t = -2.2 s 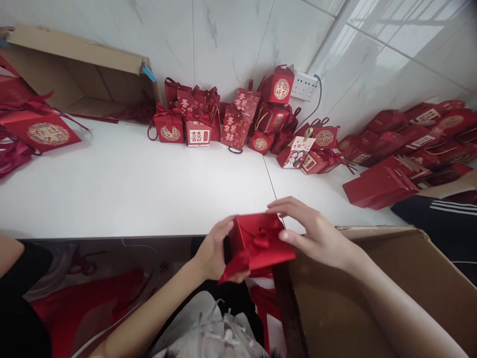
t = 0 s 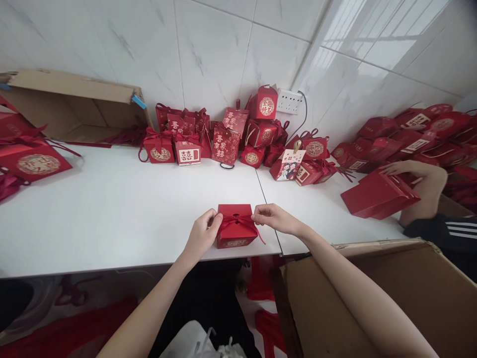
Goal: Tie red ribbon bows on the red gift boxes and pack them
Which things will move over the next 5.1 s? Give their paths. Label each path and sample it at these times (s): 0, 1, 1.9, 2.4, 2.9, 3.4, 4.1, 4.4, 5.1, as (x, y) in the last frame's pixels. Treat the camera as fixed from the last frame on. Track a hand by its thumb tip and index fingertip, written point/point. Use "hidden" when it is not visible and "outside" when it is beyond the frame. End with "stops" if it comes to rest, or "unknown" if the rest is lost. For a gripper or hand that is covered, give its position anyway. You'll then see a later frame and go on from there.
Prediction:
left hand: (222, 214)/(213, 227) (231, 211)/(236, 215) (243, 220)/(242, 222) (242, 220)/(240, 222) (240, 215)/(238, 209) (231, 215)/(225, 223) (233, 219)/(235, 218) (235, 214)/(233, 223) (229, 215)/(231, 215)
right hand: (250, 217)/(259, 224) (233, 240)/(231, 241) (257, 209)/(263, 219) (255, 230)/(266, 234) (260, 205)/(270, 220) (249, 215)/(257, 224) stops

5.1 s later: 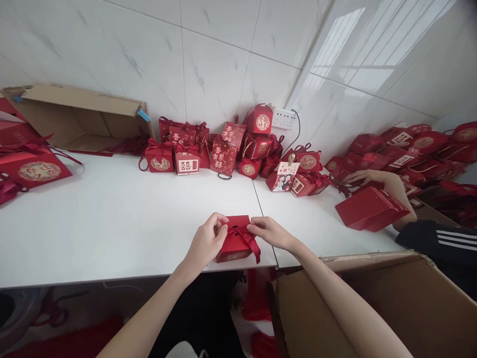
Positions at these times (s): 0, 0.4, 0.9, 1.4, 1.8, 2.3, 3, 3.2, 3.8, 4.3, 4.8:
red gift box with gold emblem and bow: (236, 239) (235, 238) (237, 239) (240, 228) (273, 197) (242, 222) (237, 227) (250, 210) (428, 276) outside outside
left hand: (226, 224)/(227, 225) (226, 225)/(228, 229) (229, 225)/(224, 220) (216, 230)/(215, 224) (221, 234)/(223, 233) (214, 229)/(218, 229) (226, 248)/(232, 249) (234, 262)/(237, 267) (255, 255)/(276, 246) (257, 254)/(277, 245) (259, 254)/(277, 245)
right hand: (244, 225)/(251, 235) (247, 228)/(257, 237) (248, 229)/(258, 236) (249, 239)/(247, 208) (293, 200)/(264, 199) (245, 241)/(247, 206) (240, 248)/(240, 210) (258, 222)/(265, 193) outside/(413, 275) outside outside

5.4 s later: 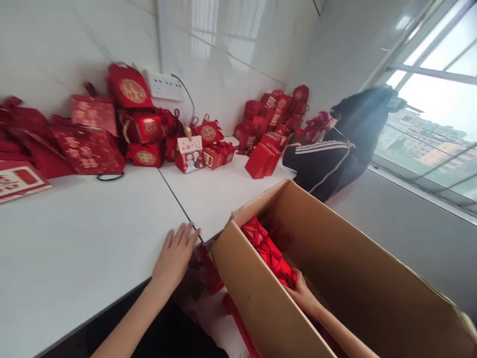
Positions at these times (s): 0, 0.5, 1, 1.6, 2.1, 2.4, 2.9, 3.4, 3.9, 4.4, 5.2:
red gift box with white label and lettered lid: (16, 177) (16, 177) (16, 177) (14, 186) (84, 198) (83, 201) (77, 206) (76, 200) (71, 211) (77, 213) (71, 214)
left hand: (177, 253)/(198, 230) (195, 271)/(199, 238) (81, 220)/(91, 220) (8, 224)/(30, 227) (19, 214)/(25, 214) (29, 210)/(31, 216) (6, 208)/(12, 211) (42, 221)/(45, 220) (40, 209)/(35, 203) (44, 217)/(34, 213) (41, 216)/(40, 216)

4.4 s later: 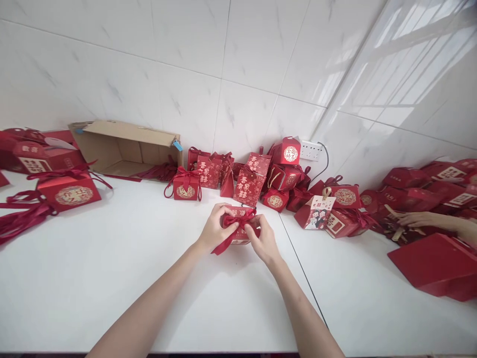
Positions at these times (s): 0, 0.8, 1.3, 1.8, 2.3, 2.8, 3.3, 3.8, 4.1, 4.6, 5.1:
left hand: (236, 222)/(233, 218) (233, 221)/(233, 220) (234, 220)/(235, 221) (235, 218)/(236, 220) (234, 219)/(236, 220) (238, 222)/(237, 223) (230, 215)/(226, 217) (229, 215)/(227, 221) (227, 215)/(225, 222) (223, 213)/(223, 221) (228, 212)/(226, 219)
right hand: (248, 225)/(250, 225) (216, 246)/(221, 266) (212, 251)/(213, 267) (214, 253)/(219, 275) (251, 220)/(256, 233) (255, 224)/(259, 229) (249, 221)/(256, 227) (250, 220)/(251, 218) (253, 217)/(256, 215) (256, 218)/(262, 223) (238, 245)/(252, 206)

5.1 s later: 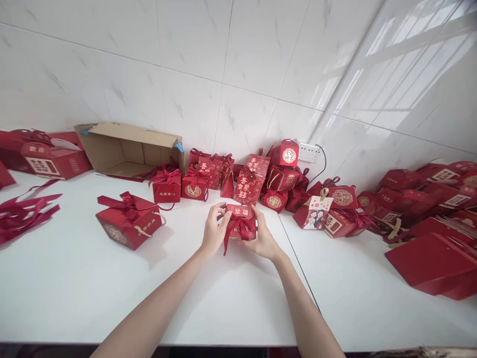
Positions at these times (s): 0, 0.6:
red gift box with white label and lettered lid: (240, 222) (257, 209)
right hand: (238, 243)/(251, 206) (250, 224)/(273, 202)

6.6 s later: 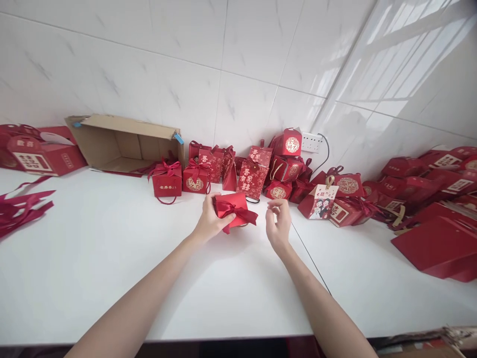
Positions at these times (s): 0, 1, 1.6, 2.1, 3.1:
left hand: (233, 214)/(220, 196) (234, 214)/(225, 195) (234, 213)/(228, 199) (234, 211)/(228, 197) (236, 217)/(235, 215)
right hand: (264, 212)/(261, 207) (216, 239)/(217, 251) (214, 246)/(219, 260) (229, 238)/(235, 253) (246, 208)/(250, 214)

